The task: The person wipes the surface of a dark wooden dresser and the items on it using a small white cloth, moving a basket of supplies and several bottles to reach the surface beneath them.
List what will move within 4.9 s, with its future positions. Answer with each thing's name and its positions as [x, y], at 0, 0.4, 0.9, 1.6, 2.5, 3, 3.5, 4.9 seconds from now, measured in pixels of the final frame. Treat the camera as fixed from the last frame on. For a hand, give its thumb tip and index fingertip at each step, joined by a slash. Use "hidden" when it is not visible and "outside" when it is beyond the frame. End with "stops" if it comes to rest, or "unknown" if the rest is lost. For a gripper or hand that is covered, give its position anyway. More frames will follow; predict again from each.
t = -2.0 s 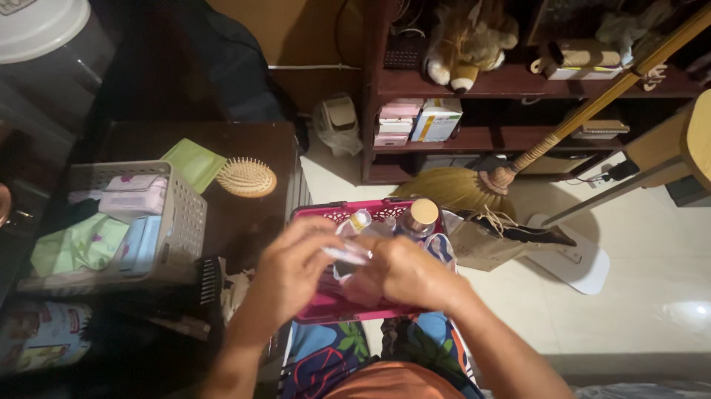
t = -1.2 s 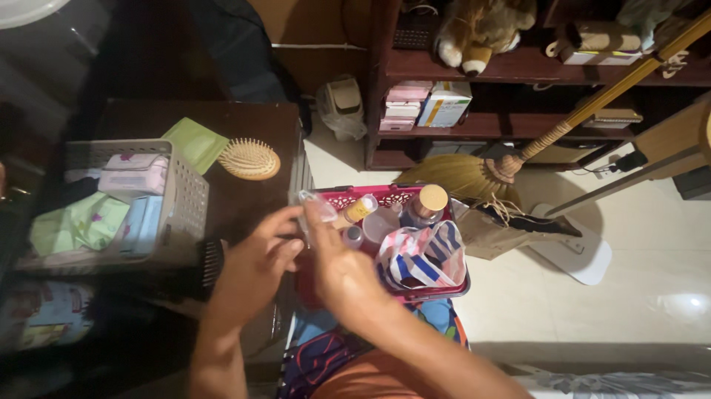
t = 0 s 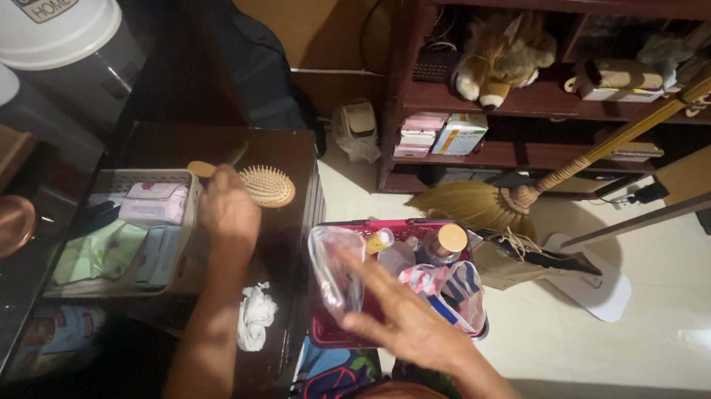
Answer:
clear pouch with pink and blue patterned contents: [337, 269] [387, 333] [387, 333] [387, 333] [387, 333] [358, 338] [327, 325] [321, 322]
green anti-fog wipe packet: [235, 156] [311, 171] [441, 267] [468, 244] [429, 277] [408, 285] [362, 260] [318, 258]
left hand: [237, 189]/[232, 175] [245, 185]/[251, 160] [327, 205]/[340, 171] [401, 242]/[401, 180] [376, 244]/[383, 203] [366, 251]/[377, 209] [309, 253]/[326, 225] [296, 247]/[279, 209]
right hand: [345, 322]/[343, 250] [391, 274]/[396, 218] [426, 288]/[410, 261] [434, 290]/[419, 266] [412, 296]/[410, 256] [382, 309]/[375, 281] [327, 336]/[317, 296] [323, 356]/[323, 336]

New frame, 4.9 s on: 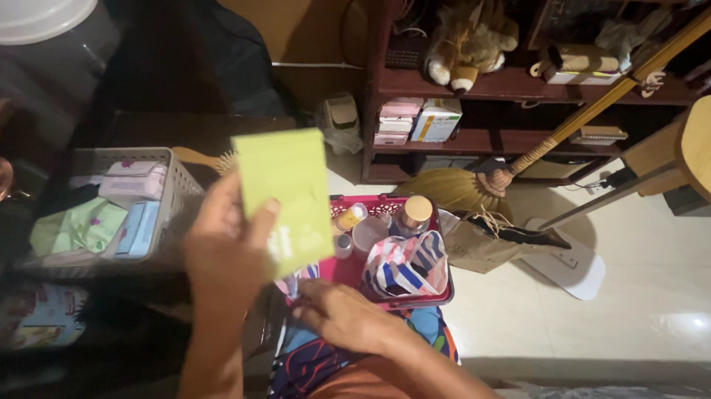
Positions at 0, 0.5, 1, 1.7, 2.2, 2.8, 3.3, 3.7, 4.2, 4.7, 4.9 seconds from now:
clear pouch with pink and blue patterned contents: [298, 282] [299, 278] [299, 278] [299, 278] [299, 278] [299, 278] [299, 278] [297, 241] [290, 239] stops
green anti-fog wipe packet: [283, 199] [305, 205] [311, 196] [316, 202] [348, 198] [369, 205] [368, 210] [358, 205] stops
wooden hairbrush: [218, 163] [218, 163] [218, 163] [218, 163] [218, 163] [218, 163] [218, 163] [218, 163] [218, 163] [251, 157] [243, 158]
small yellow bottle with white cap: [351, 217] [346, 217] [342, 230] [335, 251] [344, 246] [346, 248] [355, 251] [345, 257] [338, 243] stops
left hand: [269, 203]/[253, 168] [293, 226]/[296, 186] [313, 232]/[312, 218] [294, 213]/[284, 152] [326, 207]/[327, 196] [337, 205]/[344, 203] [338, 226]/[340, 206] [273, 203]/[281, 187] [240, 197]/[225, 162] [247, 181]/[223, 144] [233, 170]/[217, 142]
right hand: [301, 315]/[302, 300] [369, 225]/[360, 211] [336, 226]/[330, 210] [353, 230]/[342, 211] [353, 261]/[344, 256] [366, 271]/[351, 266] [362, 262]/[346, 247] [360, 264]/[342, 246] [348, 259]/[324, 223] [385, 269]/[375, 245] [394, 272]/[384, 252]

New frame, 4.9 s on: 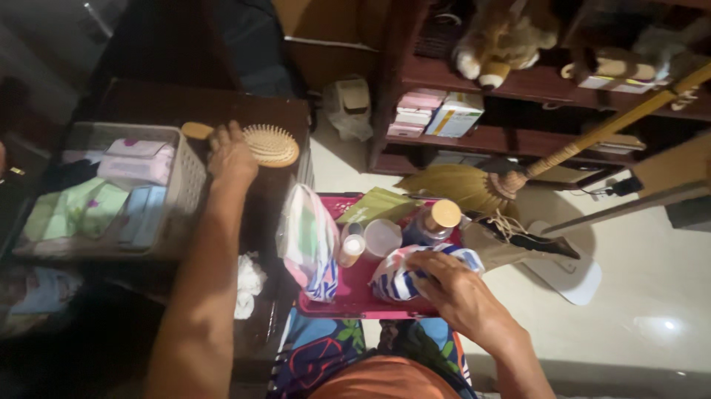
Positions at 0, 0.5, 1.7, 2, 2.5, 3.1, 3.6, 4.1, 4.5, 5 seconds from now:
wooden hairbrush: [263, 144] [290, 136] [285, 112] [424, 262] [416, 279] [408, 265] [401, 267] stops
black wide-tooth comb: [217, 269] [217, 269] [217, 269] [217, 269] [217, 269] [217, 259] [217, 254] [202, 247] [275, 271] [334, 254]
left hand: [247, 153]/[232, 121] [253, 150]/[255, 141] [330, 213]/[334, 185] [386, 290]/[382, 284] [360, 285]/[365, 263] [219, 277]/[231, 252] [221, 269]/[202, 256] [216, 263]/[184, 236] [273, 273]/[290, 227] [332, 270]/[352, 233]
right hand: [421, 284]/[411, 261] [419, 280]/[407, 254] [469, 246]/[459, 221] [448, 290]/[445, 216] [431, 286]/[417, 239] [453, 275]/[436, 243] [436, 257]/[420, 234] [421, 265]/[403, 244] stops

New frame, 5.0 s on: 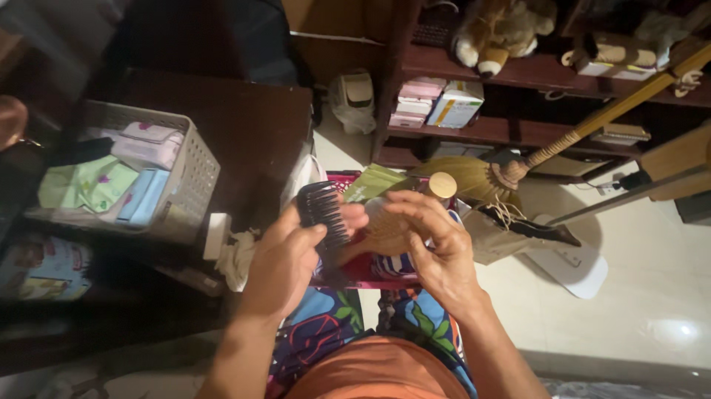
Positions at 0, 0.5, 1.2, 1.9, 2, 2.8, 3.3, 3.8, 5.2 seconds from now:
long Gabrielle Lovali perfume box: [191, 279] [191, 279] [169, 273] [155, 268] [153, 268] [173, 296] [230, 287] [309, 302] [353, 248]
left hand: [321, 230]/[340, 199] [371, 267]/[380, 245] [188, 251]/[197, 235] [198, 267]/[195, 259] [199, 266]/[196, 260] [186, 280]/[166, 266] [232, 308]/[252, 265] [304, 291]/[320, 296] [191, 253]/[186, 248]
right hand: [408, 231]/[388, 208] [416, 240]/[392, 215] [390, 240]/[366, 225] [325, 286]/[296, 284] [325, 286]/[295, 282] [320, 319]/[283, 312] [410, 299]/[376, 286] [461, 214]/[453, 198] [400, 251]/[387, 224]

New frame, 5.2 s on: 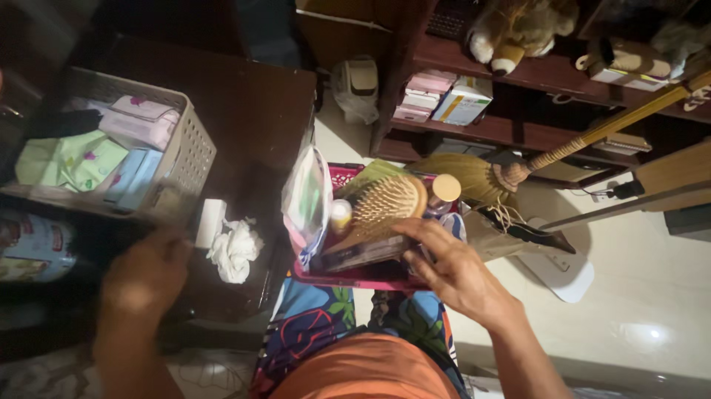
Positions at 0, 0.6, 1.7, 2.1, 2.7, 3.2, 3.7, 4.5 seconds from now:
long Gabrielle Lovali perfume box: [364, 253] [439, 219] [535, 218] [558, 218] [537, 239] [543, 245] [537, 248] [503, 262]
left hand: [186, 242]/[181, 235] [383, 263]/[388, 210] [404, 278]/[407, 268] [462, 281]/[476, 265] [478, 296]/[472, 271] [483, 304]/[476, 263] [479, 303]/[471, 263] [462, 295]/[451, 254]
right hand: [407, 256]/[395, 227] [460, 218]/[461, 190] [515, 209]/[501, 176] [452, 191]/[432, 168] [407, 215]/[375, 202] [399, 225]/[365, 207] [397, 226]/[364, 209] [373, 234]/[342, 224]

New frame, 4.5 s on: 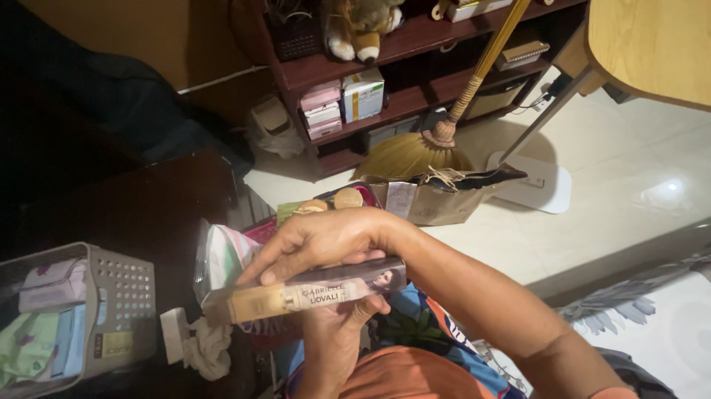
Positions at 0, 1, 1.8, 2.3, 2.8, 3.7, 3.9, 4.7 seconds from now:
wooden hairbrush: [311, 208] [311, 208] [297, 223] [295, 230] [328, 272] [304, 285] [308, 274] [298, 271]
long Gabrielle Lovali perfume box: [306, 294] [273, 277] [272, 314] [257, 342] stops
small white rectangular box: [174, 335] [174, 335] [174, 335] [174, 335] [174, 335] [153, 324] [154, 316] [231, 309]
left hand: [379, 294]/[362, 257] [297, 313]/[283, 301] [321, 238]/[286, 187] [315, 246]/[287, 201] [334, 289]/[324, 237] [147, 333]/[149, 314] [158, 321]/[140, 308] [225, 305]/[218, 264]
right hand: [267, 286]/[242, 289] [296, 285]/[268, 267] [347, 302]/[327, 277] [352, 288]/[329, 262] [342, 240]/[326, 228] [329, 264]/[319, 244] [329, 269]/[321, 233] [317, 260]/[308, 233]

